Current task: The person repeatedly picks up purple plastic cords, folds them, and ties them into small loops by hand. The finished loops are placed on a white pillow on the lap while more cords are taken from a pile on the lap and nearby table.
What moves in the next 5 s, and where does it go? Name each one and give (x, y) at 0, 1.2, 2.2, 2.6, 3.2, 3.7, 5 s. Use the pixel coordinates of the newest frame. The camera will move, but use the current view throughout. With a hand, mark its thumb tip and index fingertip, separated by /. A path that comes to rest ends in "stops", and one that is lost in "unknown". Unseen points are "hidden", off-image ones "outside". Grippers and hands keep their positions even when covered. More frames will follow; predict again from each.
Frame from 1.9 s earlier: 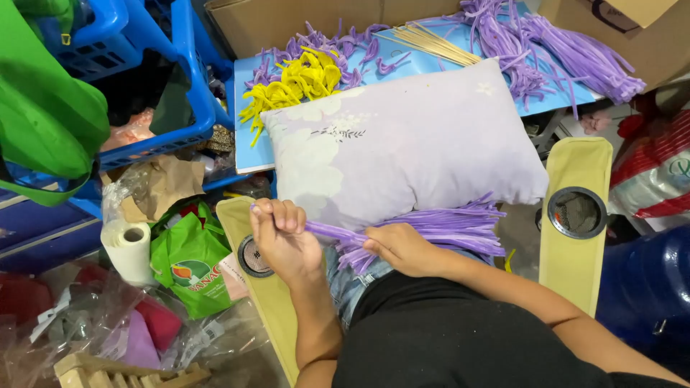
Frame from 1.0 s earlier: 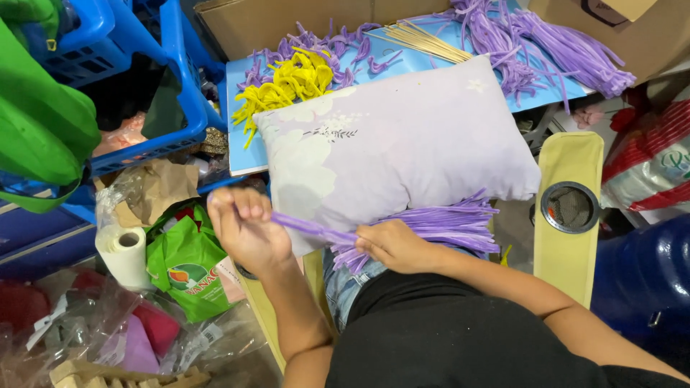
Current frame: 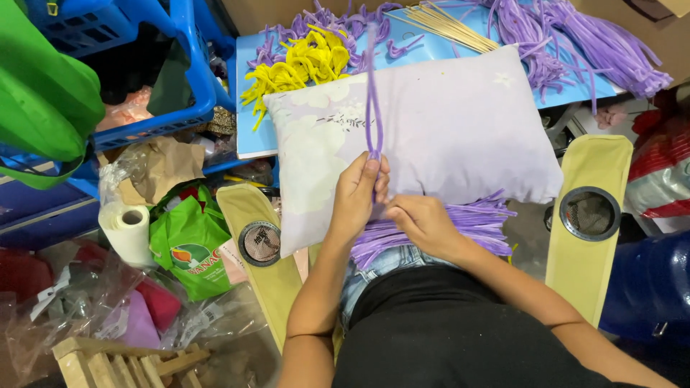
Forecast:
purple pipe-cleaner bunch: (374, 151) (414, 216) (416, 199) (407, 190) (412, 210) (414, 197) (410, 196)
left hand: (375, 157)/(390, 170) (408, 223)/(400, 235) (410, 202)/(402, 215) (397, 194)/(394, 211) (406, 215)/(410, 229) (397, 208)/(398, 208) (391, 211)/(397, 204)
right hand: (390, 205)/(391, 221) (421, 213)/(419, 213) (414, 201)/(432, 206) (422, 173)/(414, 162) (420, 212)/(427, 212) (416, 195)/(426, 218) (412, 197)/(432, 204)

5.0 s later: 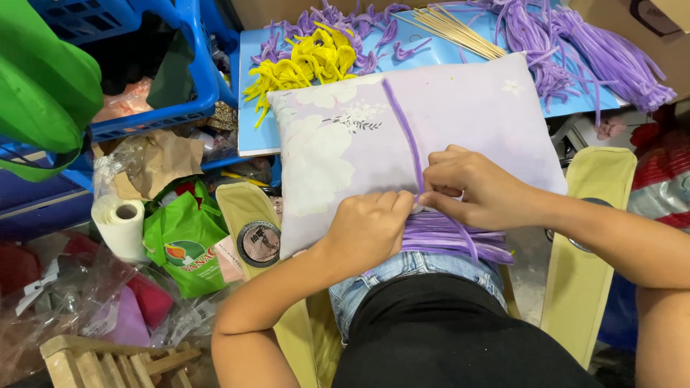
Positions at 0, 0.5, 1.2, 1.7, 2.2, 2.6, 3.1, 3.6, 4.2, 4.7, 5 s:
purple pipe-cleaner bunch: (417, 198) (407, 190) (378, 158) (392, 164) (397, 171) (393, 173) (393, 173) (393, 174) (397, 183) (387, 186) (387, 187)
left hand: (397, 213)/(404, 206) (411, 203)/(403, 215) (375, 144)/(399, 147) (396, 152)/(412, 166) (398, 164)/(412, 175) (396, 166)/(411, 179) (395, 165)/(409, 181) (401, 162)/(415, 175) (403, 170)/(419, 175) (380, 165)/(392, 166) (352, 155)/(363, 154)
right hand: (421, 198)/(440, 206) (410, 189)/(428, 194) (392, 180)/(399, 194) (408, 186)/(404, 204) (392, 200)/(387, 220) (392, 203)/(399, 231) (392, 206)/(402, 236) (393, 205)/(401, 237) (396, 210)/(398, 236) (397, 213)/(404, 239) (399, 216)/(406, 241)

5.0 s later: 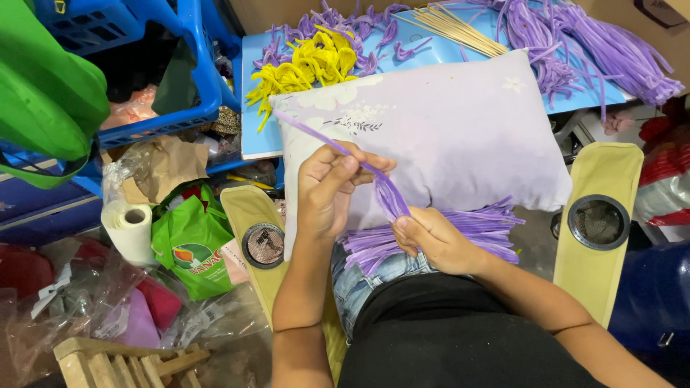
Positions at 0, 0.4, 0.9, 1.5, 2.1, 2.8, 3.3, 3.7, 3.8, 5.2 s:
purple pipe-cleaner bunch: (387, 190) (394, 187) (398, 186) (406, 183) (410, 180) (415, 177) (420, 173) (422, 171) (423, 170) (430, 167)
left hand: (351, 159)/(361, 157) (347, 157)/(358, 157) (352, 163)/(358, 162) (361, 169)/(368, 168) (368, 172)/(373, 168) (381, 177)/(387, 170) (392, 184)/(399, 170) (392, 188)/(403, 166) (393, 189)/(404, 166) (408, 205)/(413, 171)
right hand: (400, 218)/(407, 243) (405, 212)/(411, 239) (408, 210)/(411, 237) (413, 207)/(414, 234) (416, 205)/(415, 232) (417, 201)/(417, 228) (419, 197)/(419, 225) (422, 195)/(420, 221) (422, 194)/(420, 220) (424, 192)/(418, 215)

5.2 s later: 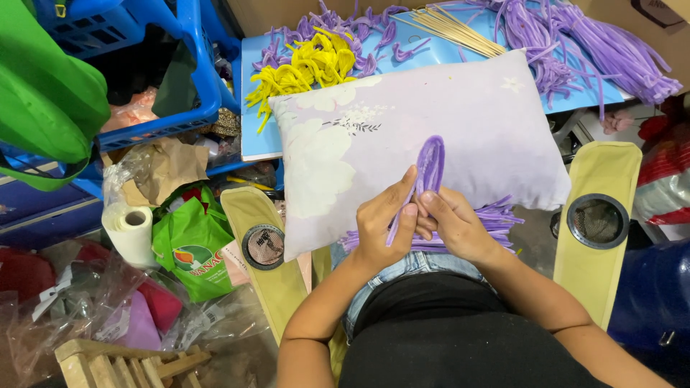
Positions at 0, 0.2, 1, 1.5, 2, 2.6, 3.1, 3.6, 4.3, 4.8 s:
purple pipe-cleaner bunch: (430, 168) (430, 168) (432, 168) (433, 167) (434, 167) (433, 167) (434, 162) (417, 155) (411, 156) (411, 156)
left hand: (408, 206)/(414, 172) (409, 207)/(415, 173) (414, 210)/(416, 174) (413, 209)/(416, 171) (414, 207)/(415, 171) (414, 208)/(415, 172) (414, 201)/(417, 165) (406, 190)/(406, 158) (400, 184)/(400, 158) (400, 184)/(401, 158)
right hand: (425, 193)/(419, 216) (425, 193)/(419, 215) (427, 193)/(420, 216) (427, 193)/(422, 215) (427, 191)/(421, 214) (427, 191)/(421, 213) (427, 187)/(421, 207) (412, 170)/(410, 189) (407, 167)/(406, 183) (407, 167)/(406, 183)

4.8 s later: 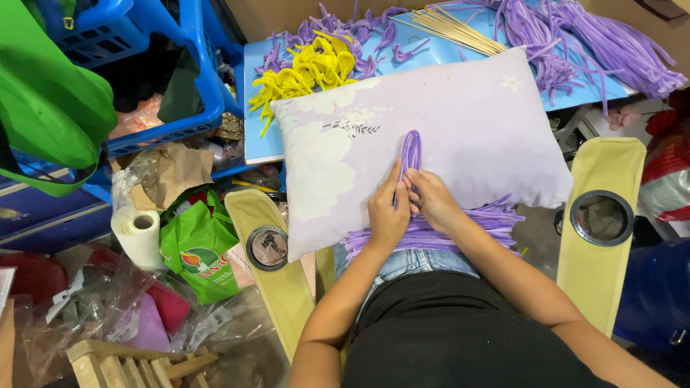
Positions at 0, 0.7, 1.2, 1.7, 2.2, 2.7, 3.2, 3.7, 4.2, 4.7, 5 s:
purple pipe-cleaner bunch: (411, 157) (411, 158) (412, 157) (413, 159) (428, 178) (416, 188) (421, 195) (397, 240) (390, 242) (371, 228) (366, 212)
left hand: (401, 186)/(400, 160) (401, 185)/(402, 161) (400, 185)/(401, 160) (406, 185)/(410, 170) (418, 202)/(419, 206) (413, 215)/(410, 220) (420, 217)/(400, 202) (372, 217)/(406, 188) (407, 231)/(449, 206) (370, 218)/(356, 179) (373, 194)/(360, 159)
right hand: (407, 169)/(407, 185) (408, 170)/(407, 186) (408, 170)/(407, 186) (410, 171)/(408, 188) (428, 191)/(430, 223) (419, 205)/(424, 223) (428, 217)/(432, 238) (413, 248)/(427, 264) (416, 247)/(412, 252) (398, 225)/(395, 218) (396, 206)/(399, 208)

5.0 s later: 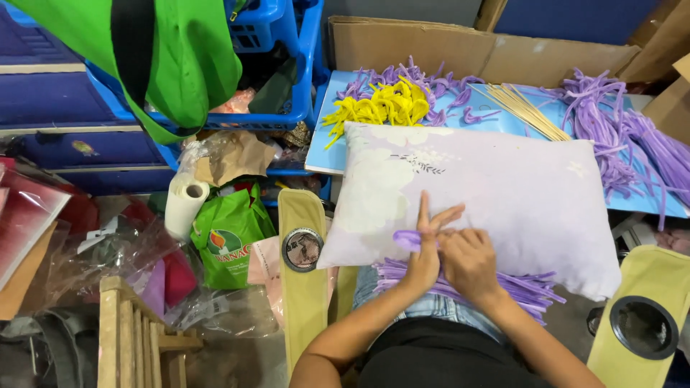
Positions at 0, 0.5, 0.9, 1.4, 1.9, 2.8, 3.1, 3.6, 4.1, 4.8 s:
purple pipe-cleaner bunch: (412, 240) (477, 170) (477, 196) (474, 165) (484, 202) (462, 241) (447, 256) (465, 264) (473, 267) (478, 289)
left hand: (426, 225)/(419, 192) (433, 186)/(432, 167) (479, 195)/(480, 213) (469, 173)/(461, 194) (474, 208)/(463, 227) (449, 244)/(452, 248) (435, 262)/(431, 264) (462, 264)/(464, 273) (469, 271)/(464, 289) (475, 292)/(463, 305)
right hand: (442, 244)/(443, 247) (502, 169)/(496, 176) (504, 182)/(503, 186) (623, 179)/(619, 160) (515, 189)/(511, 180) (461, 259)/(461, 267) (461, 277)/(459, 276) (473, 274)/(472, 286) (479, 289)/(479, 290) (481, 284)/(494, 304)

